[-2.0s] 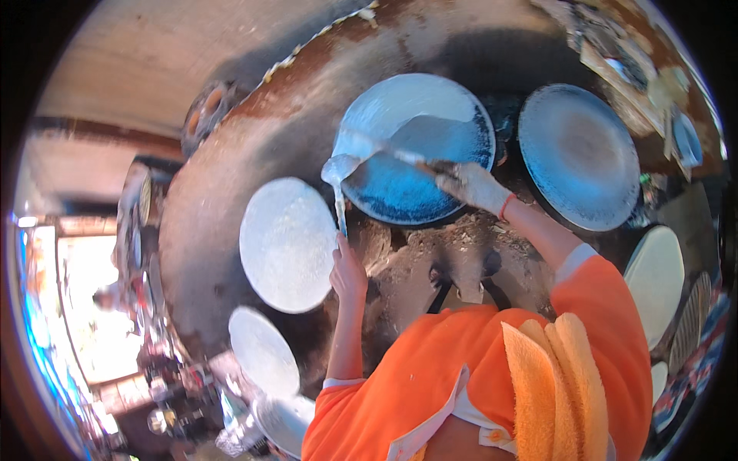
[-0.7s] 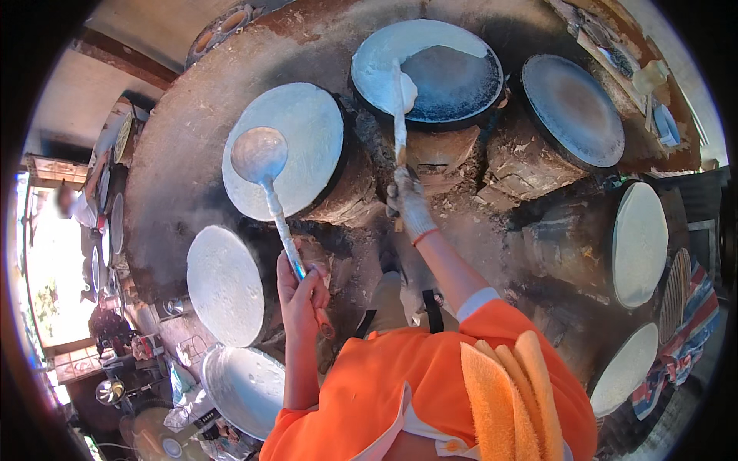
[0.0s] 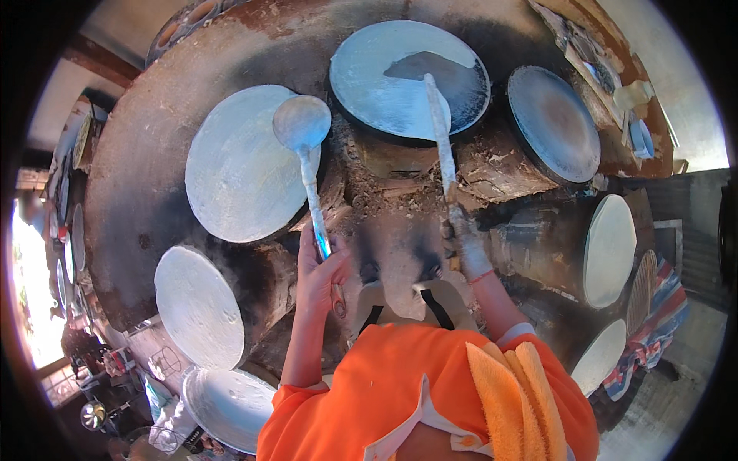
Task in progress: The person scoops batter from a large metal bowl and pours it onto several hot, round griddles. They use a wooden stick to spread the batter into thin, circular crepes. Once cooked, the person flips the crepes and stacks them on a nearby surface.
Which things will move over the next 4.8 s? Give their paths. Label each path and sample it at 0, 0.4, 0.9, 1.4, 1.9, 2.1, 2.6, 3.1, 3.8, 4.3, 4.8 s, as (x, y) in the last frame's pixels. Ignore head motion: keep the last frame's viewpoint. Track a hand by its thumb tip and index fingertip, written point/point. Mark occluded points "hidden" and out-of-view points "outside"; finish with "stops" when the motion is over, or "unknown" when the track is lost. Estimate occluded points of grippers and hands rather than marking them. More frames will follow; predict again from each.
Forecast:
metal ladle: (310, 184) (354, 183) (375, 154) (423, 130) (421, 106) (409, 95) (355, 122) (359, 134) (373, 96) (361, 79) (370, 114)
batter-coated wooden spreading stick: (445, 156) (427, 145) (448, 156) (476, 119) (453, 75) (466, 116) (437, 102) (423, 105) (437, 95) (478, 132) (403, 135)
left hand: (346, 249)/(327, 215) (392, 245)/(374, 218) (407, 221)/(389, 188) (448, 195)/(429, 166) (429, 161)/(422, 143) (407, 143)/(408, 131) (359, 168)/(366, 155) (369, 185)/(374, 169) (376, 114)/(381, 111) (370, 85)/(367, 92) (375, 133)/(373, 138)
right hand: (452, 212)/(446, 217) (458, 193)/(448, 200) (475, 195)/(468, 197) (500, 153)/(494, 165) (478, 117)/(471, 104) (481, 159)/(480, 154) (456, 153)/(457, 132) (452, 153)/(452, 145) (451, 144)/(448, 129) (495, 190)/(494, 179) (429, 168)/(422, 165)

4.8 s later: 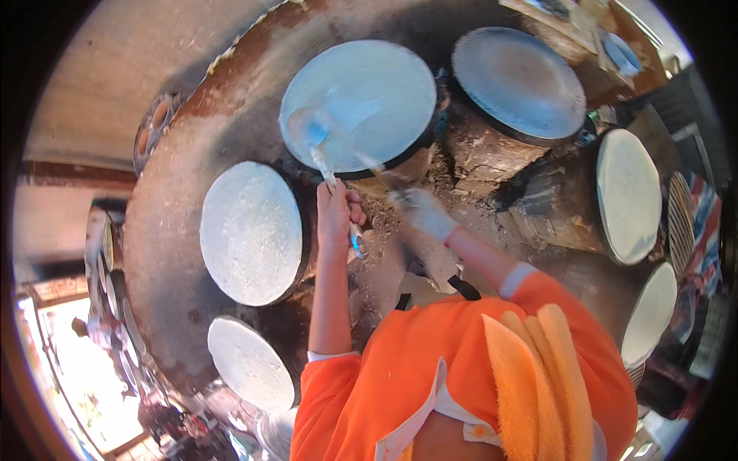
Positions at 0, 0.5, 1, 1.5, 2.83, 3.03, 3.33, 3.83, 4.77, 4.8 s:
metal ladle: (323, 167) (287, 146) (308, 230) (327, 263) (560, 169) (578, 166) (586, 163) (628, 213) (677, 235) (682, 236)
batter-coated wooden spreading stick: (371, 164) (365, 120) (420, 148) (409, 169) (538, 205) (557, 198) (564, 185) (609, 232) (664, 242) (667, 244)
large round crepe: (630, 196) (630, 196) (630, 196) (630, 196) (602, 189) (608, 193) (637, 198) (640, 313) (651, 321) (651, 321)
left hand: (334, 183)/(335, 187) (278, 172)/(298, 151) (307, 262)/(322, 246) (330, 298)/(340, 280) (546, 221)/(541, 196) (561, 211)/(559, 190) (568, 195)/(569, 179) (615, 248)/(602, 236) (659, 265)/(660, 244) (661, 265)/(664, 246)
right hand: (407, 186)/(401, 184) (404, 154)/(397, 135) (453, 208)/(453, 202) (430, 219)/(425, 212) (624, 237)/(624, 250) (627, 253)/(627, 252) (650, 246)/(650, 248) (633, 356)/(628, 358) (625, 323)/(628, 322) (625, 323)/(628, 322)

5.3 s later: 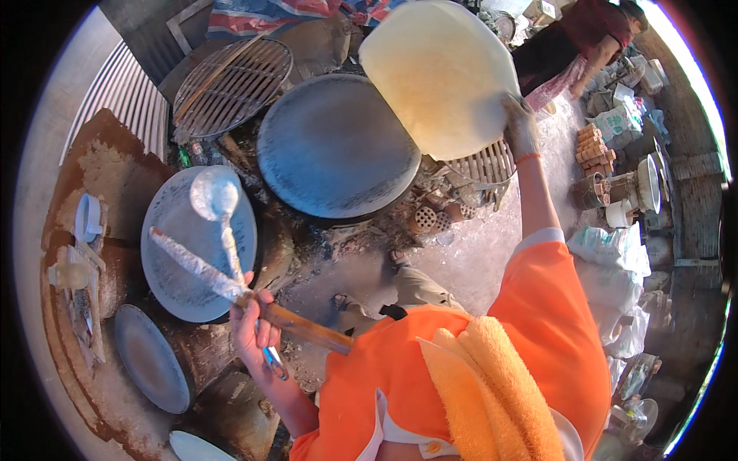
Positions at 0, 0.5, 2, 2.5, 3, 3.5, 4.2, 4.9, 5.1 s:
metal ladle: (229, 248) (272, 279) (507, 443) outside outside (545, 455) outside (132, 328) (132, 320)
batter-coated wooden spreading stick: (242, 295) (334, 323) (473, 453) outside outside outside (291, 438) (139, 314) (161, 316)
large round crepe: (441, 81) (457, 124) hidden hidden hidden hidden (477, 117) stops
left hand: (248, 301)/(244, 275) (323, 323)/(305, 303) (503, 442)/(501, 440) (510, 456)/(505, 458) outside (548, 450)/(541, 454) outside (162, 361)/(144, 346) (157, 351)/(142, 336)
right hand: (506, 99)/(501, 94) (485, 165)/(481, 160) (467, 454)/(466, 450) outside outside outside (313, 428)/(307, 419) (166, 328)/(157, 315) (193, 341)/(183, 326)

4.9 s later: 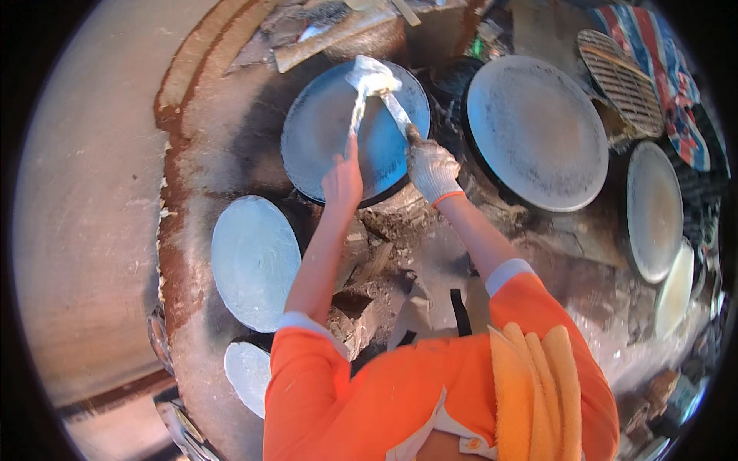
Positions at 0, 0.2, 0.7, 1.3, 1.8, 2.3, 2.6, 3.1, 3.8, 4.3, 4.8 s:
metal ladle: (357, 115) (361, 110) (299, 122) (327, 127) (285, 191) (301, 174) (303, 217) (329, 251) (237, 288) (256, 313) (266, 285)
batter-coated wooden spreading stick: (400, 118) (441, 149) (398, 127) (397, 107) (352, 147) (356, 121) (347, 148) (396, 185) (329, 211) (346, 228) (399, 178)
left hand: (349, 172)/(350, 142) (350, 159)/(353, 132) (301, 159)/(299, 139) (339, 162)/(329, 143) (321, 227)/(303, 215) (325, 208)/(307, 190) (332, 260)/(311, 239) (354, 311)/(335, 289) (282, 329)/(264, 307) (301, 355)/(282, 334) (316, 327)/(289, 301)
right hand: (417, 159)/(418, 141) (449, 204)/(452, 182) (411, 168)/(417, 146) (419, 139)/(418, 119) (389, 160)/(377, 144) (390, 167)/(374, 150) (385, 165)/(378, 156) (444, 206)/(436, 202) (339, 246)/(341, 252) (355, 250)/(355, 258) (418, 221)/(420, 231)

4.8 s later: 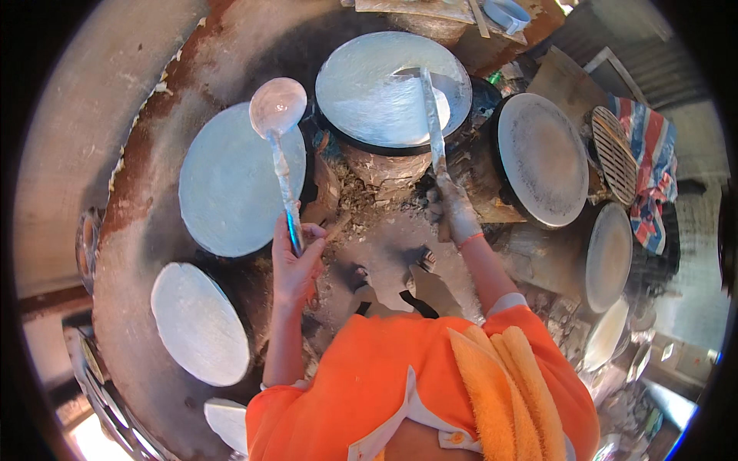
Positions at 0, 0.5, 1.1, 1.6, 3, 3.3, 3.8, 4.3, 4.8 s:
metal ladle: (283, 173) (315, 150) (388, 132) (387, 109) (373, 114) (370, 117) (413, 47) (583, 130) (565, 165)
batter-coated wooden spreading stick: (436, 138) (453, 136) (444, 148) (455, 129) (436, 143) (413, 125) (415, 121) (566, 196) (563, 197)
left hand: (323, 239)/(299, 201) (348, 214)/(330, 183) (401, 191)/(391, 161) (384, 156)/(387, 136) (368, 138)/(369, 134) (355, 129)/(380, 128) (391, 59)/(424, 62) (570, 143)/(577, 150) (542, 174)/(547, 161)
right hand: (436, 180)/(432, 190) (464, 181)/(462, 196) (465, 187)/(464, 191) (446, 162)/(449, 150) (419, 183)/(424, 174) (430, 162)/(428, 152) (434, 147)/(429, 138) (548, 220)/(540, 224) (545, 229)/(544, 221)

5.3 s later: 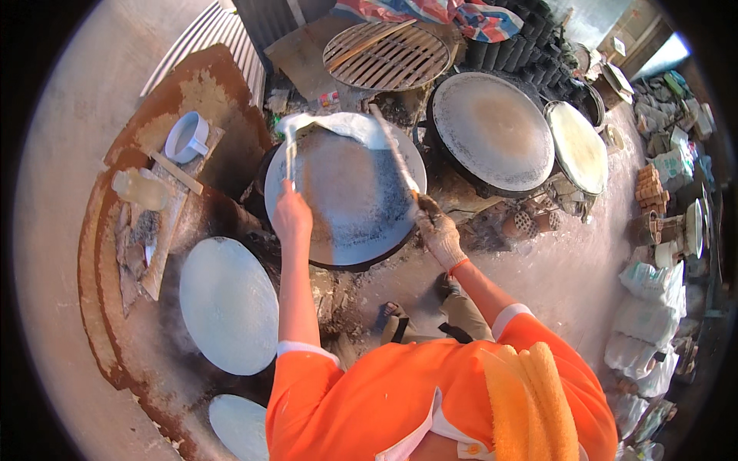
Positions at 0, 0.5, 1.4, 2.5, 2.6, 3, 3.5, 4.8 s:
metal ladle: (291, 159) (264, 285) (280, 238) (305, 285) (315, 300) (232, 270) (466, 378) (509, 452)
batter-coated wooden spreading stick: (402, 168) (369, 172) (333, 199) (337, 212) (320, 232) (296, 248) (306, 238) (392, 247)
left hand: (298, 196)/(290, 185) (292, 313)/(282, 296) (292, 248)/(293, 248) (337, 330)/(316, 318) (349, 340)/(328, 330) (290, 326)/(267, 301) (425, 450)/(432, 403) outside
right hand: (414, 214)/(413, 201) (396, 203)/(393, 192) (376, 211)/(367, 202) (380, 228)/(369, 219) (376, 237)/(366, 230) (336, 278)/(330, 273) (299, 274)/(304, 284) (403, 282)/(398, 292)

